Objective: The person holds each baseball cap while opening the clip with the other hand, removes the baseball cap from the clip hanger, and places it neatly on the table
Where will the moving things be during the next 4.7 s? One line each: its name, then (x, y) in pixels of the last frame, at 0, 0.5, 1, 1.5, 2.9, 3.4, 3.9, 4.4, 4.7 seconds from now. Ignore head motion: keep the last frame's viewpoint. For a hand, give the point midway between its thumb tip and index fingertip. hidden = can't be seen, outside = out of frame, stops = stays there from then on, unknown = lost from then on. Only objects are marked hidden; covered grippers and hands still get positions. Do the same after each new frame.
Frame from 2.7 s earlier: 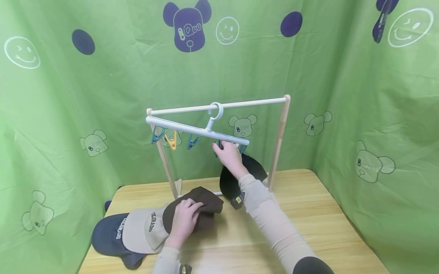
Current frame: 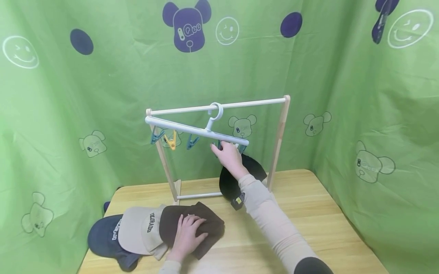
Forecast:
left hand: (218, 225) (218, 220) (219, 216) (220, 207) (230, 193) (233, 185) (237, 181) (238, 182) unknown
right hand: (227, 149) (226, 149) (225, 150) (224, 152) (248, 152) (253, 150) (251, 150) (251, 154) (251, 154)

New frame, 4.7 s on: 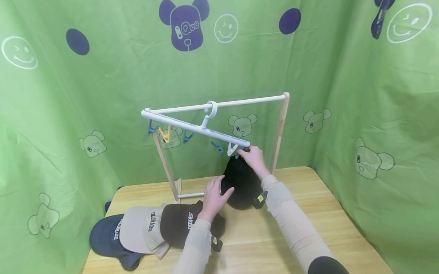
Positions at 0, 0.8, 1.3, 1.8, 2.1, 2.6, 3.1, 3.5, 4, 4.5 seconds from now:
black baseball cap: (241, 184) (244, 185) (242, 185) (235, 183) (226, 182) (221, 183) stops
light blue clip hanger: (200, 129) (190, 135) (187, 136) (184, 136) (185, 136) (185, 137) (186, 136) (186, 136) (187, 136) (190, 135)

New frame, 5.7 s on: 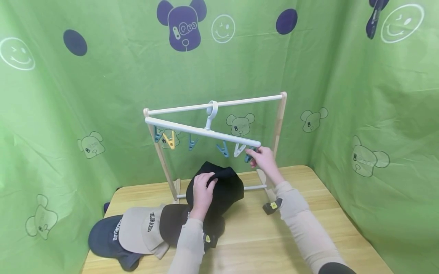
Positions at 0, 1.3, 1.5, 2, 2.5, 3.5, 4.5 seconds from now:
black baseball cap: (216, 190) (224, 204) (224, 206) (226, 211) (227, 213) (230, 216) (230, 218)
light blue clip hanger: (205, 132) (232, 127) (235, 126) (239, 123) stops
left hand: (227, 175) (238, 187) (239, 189) (243, 193) (247, 196) stops
right hand: (259, 153) (279, 153) (281, 154) (283, 154) stops

